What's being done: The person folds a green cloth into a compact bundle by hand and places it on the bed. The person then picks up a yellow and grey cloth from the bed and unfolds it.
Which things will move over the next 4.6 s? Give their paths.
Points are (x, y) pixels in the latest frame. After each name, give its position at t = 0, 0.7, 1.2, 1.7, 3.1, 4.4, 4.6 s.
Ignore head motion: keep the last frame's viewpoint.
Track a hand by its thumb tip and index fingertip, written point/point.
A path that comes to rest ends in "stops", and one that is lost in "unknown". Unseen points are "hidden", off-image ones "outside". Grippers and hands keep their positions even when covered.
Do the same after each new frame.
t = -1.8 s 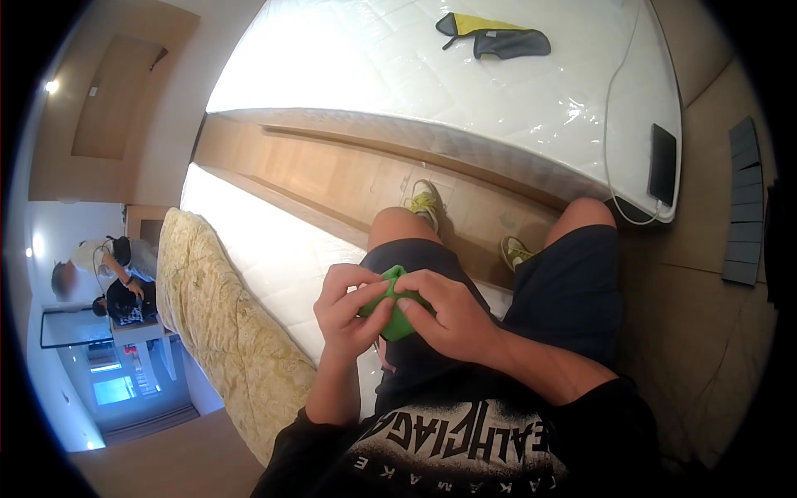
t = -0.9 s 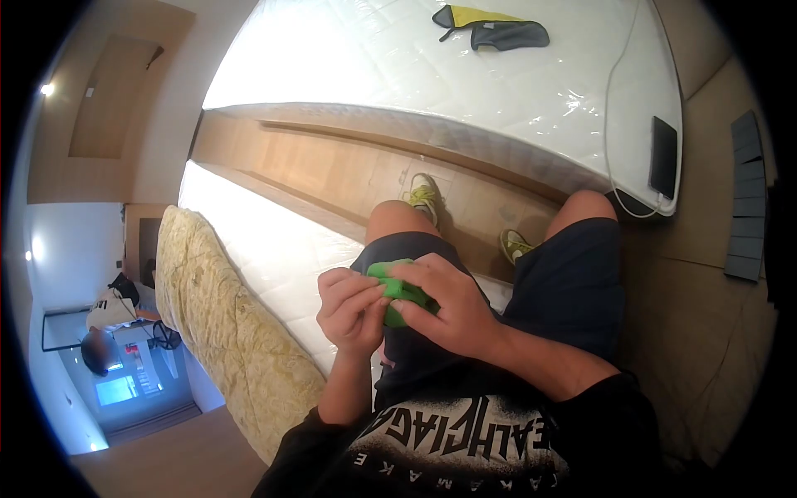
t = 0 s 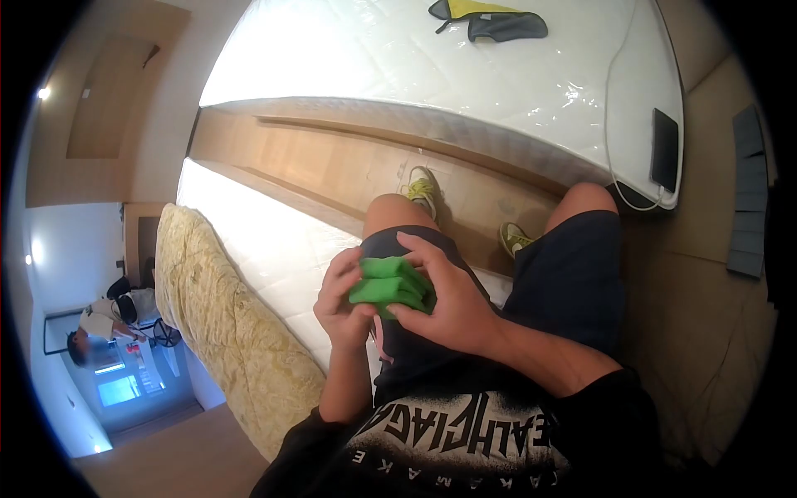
green cloth: (391, 286) (399, 288) (400, 290) (395, 285) (363, 331) (387, 318) (383, 319)
left hand: (371, 315)/(359, 270) (396, 297)/(389, 267) (391, 304)/(374, 282) (374, 299)/(371, 289) (352, 339)/(355, 330) (370, 316)/(377, 318) (367, 321)/(377, 325)
right hand: (394, 309)/(401, 239) (405, 303)/(410, 280) (407, 304)/(411, 282) (405, 302)/(398, 294) (371, 339)/(371, 314) (397, 328)/(395, 313) (397, 328)/(394, 314)

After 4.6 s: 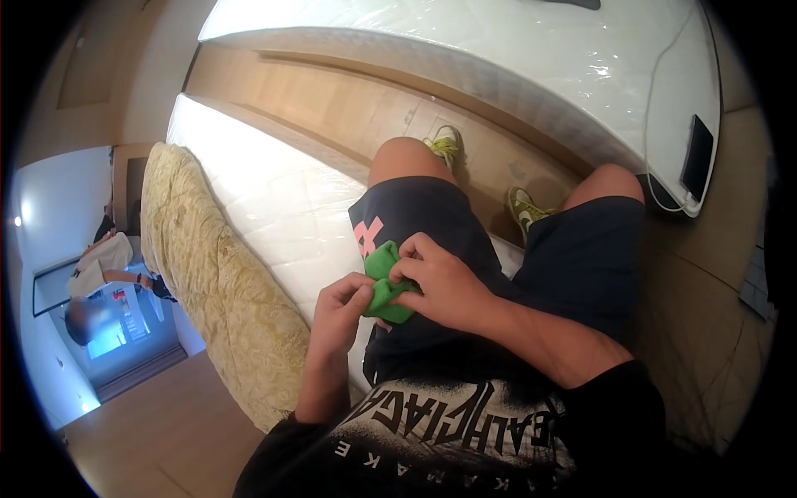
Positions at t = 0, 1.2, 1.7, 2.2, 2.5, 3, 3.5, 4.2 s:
green cloth: (387, 284) (392, 282) (390, 282) (391, 282) (390, 282) (389, 283) (381, 293) (377, 298)
left hand: (367, 285)/(378, 290) (386, 256)/(385, 239) (381, 258)/(381, 245) (371, 266)/(372, 252) (371, 268)/(372, 260) (367, 274)/(368, 266) (362, 263)/(374, 264) (345, 269)/(367, 275)
right hand: (402, 296)/(401, 280) (404, 296)/(404, 278) (401, 294)/(402, 276) (398, 295)/(403, 276) (397, 295)/(404, 275) (397, 296)/(403, 276) (400, 306)/(389, 293) (401, 309)/(388, 297)

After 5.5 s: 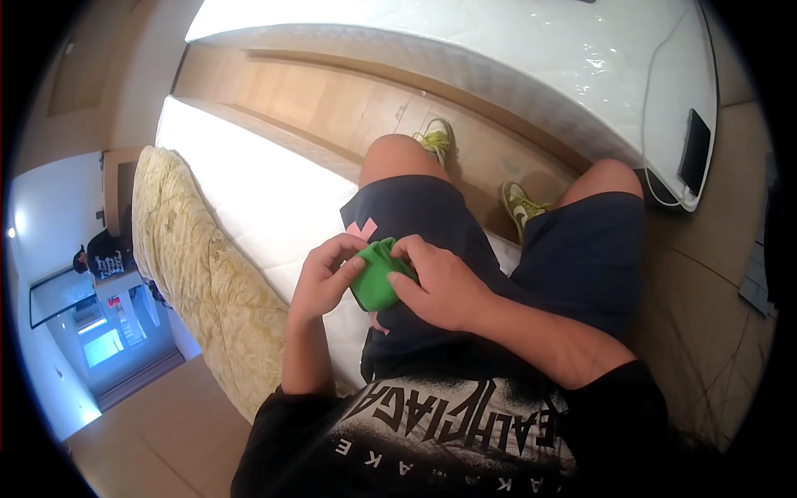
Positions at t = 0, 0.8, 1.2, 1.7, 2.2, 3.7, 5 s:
green cloth: (380, 274) (376, 274) (377, 268) (377, 272) (377, 272) (415, 285) (413, 200)
left hand: (363, 260)/(368, 251) (397, 307)/(372, 277) (394, 293)/(381, 282) (391, 302)/(365, 280) (387, 300)/(366, 284) (410, 305)/(433, 240) (379, 281)/(409, 271)
right hand: (398, 277)/(403, 255) (401, 272)/(398, 240) (403, 280)/(394, 242) (406, 280)/(396, 241) (413, 269)/(401, 237) (457, 220)/(388, 238) (509, 156)/(399, 139)

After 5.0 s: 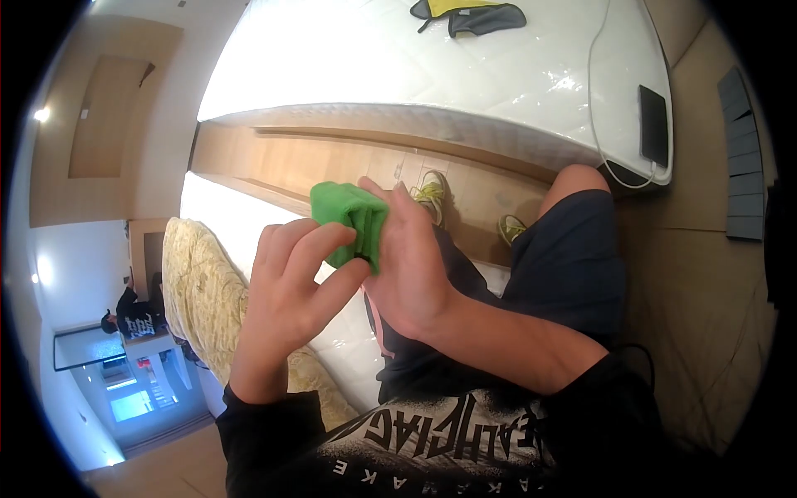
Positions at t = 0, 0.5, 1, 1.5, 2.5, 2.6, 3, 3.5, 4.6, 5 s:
green cloth: (351, 224) (356, 220) (355, 227) (362, 231) (359, 256) (359, 256) (360, 257) (347, 249) (340, 277) (346, 262)
left hand: (343, 280)/(353, 266) (350, 276)/(302, 203) (358, 280)/(314, 234) (368, 275)/(316, 239) (358, 315)/(326, 284) (358, 314)/(326, 288) (362, 318)/(335, 285) (344, 325)/(284, 295) (329, 308)/(307, 240) (334, 291)/(309, 253)
right hand: (402, 185)/(342, 191) (409, 180)/(352, 185) (379, 186)/(349, 203) (362, 221)/(354, 201) (380, 259)/(346, 216) (383, 258)/(346, 218) (380, 255)/(340, 223) (345, 245)/(328, 228) (367, 274)/(326, 241) (356, 287)/(342, 220)

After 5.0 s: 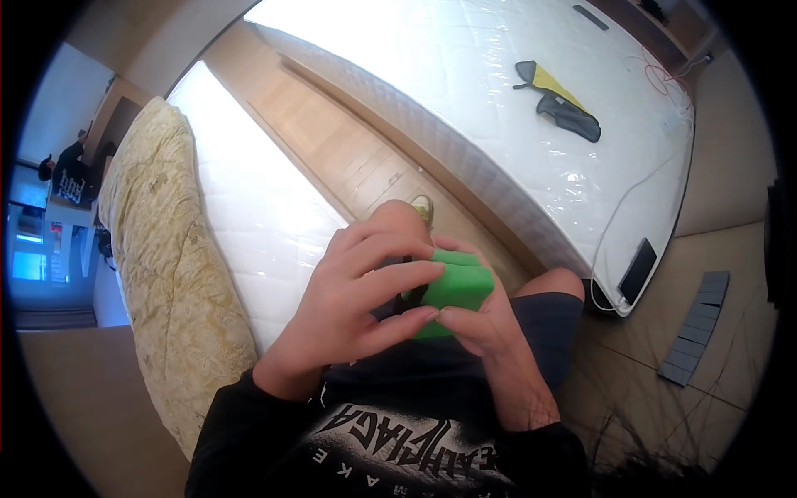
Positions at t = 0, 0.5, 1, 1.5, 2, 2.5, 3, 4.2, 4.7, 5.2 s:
green cloth: (446, 290) (447, 292) (445, 313) (446, 293) (435, 295) (440, 304) (436, 310) (453, 340) (431, 311) (421, 326)
left hand: (422, 312)/(433, 270) (428, 308)/(425, 289) (392, 302)/(424, 294) (403, 307)/(412, 285) (398, 287)/(393, 300) (389, 298)/(407, 271) (394, 296)/(408, 286) (418, 361)/(431, 332) (402, 318)/(406, 290) (419, 327)/(430, 301)
right hand: (439, 315)/(436, 239) (429, 322)/(439, 244) (451, 333)/(420, 258) (429, 328)/(447, 237) (414, 321)/(453, 243) (421, 344)/(444, 247) (416, 350)/(435, 248) (470, 373)/(414, 260) (416, 342)/(459, 237) (395, 350)/(448, 244)

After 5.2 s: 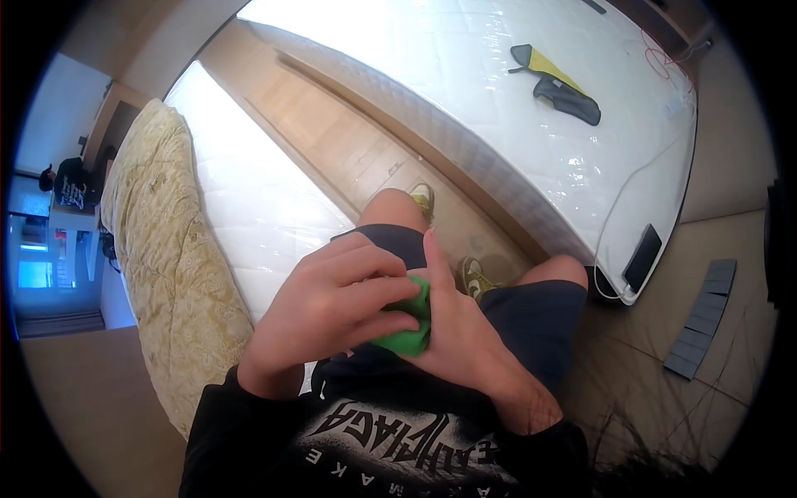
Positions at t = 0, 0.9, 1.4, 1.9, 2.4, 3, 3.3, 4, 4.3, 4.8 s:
green cloth: (406, 316) (414, 276) (429, 232) (452, 115) (483, 88) stops
left hand: (404, 317)/(413, 289) (410, 320)/(407, 252) (408, 199)/(426, 193) (465, 84)/(471, 93) (493, 69)/(497, 67) (457, 65)/(457, 64) (463, 105)/(448, 80) (470, 108)/(456, 78) (475, 100)/(477, 76) (478, 100)/(470, 75)
right hand: (381, 341)/(433, 230) (404, 294)/(436, 222) (440, 261)/(453, 212) (534, 201)/(537, 190) (552, 161)/(552, 158) (492, 81)/(501, 72) (504, 83)/(506, 80) (502, 85)/(491, 79) (491, 85)/(494, 83) (493, 83)/(493, 82)

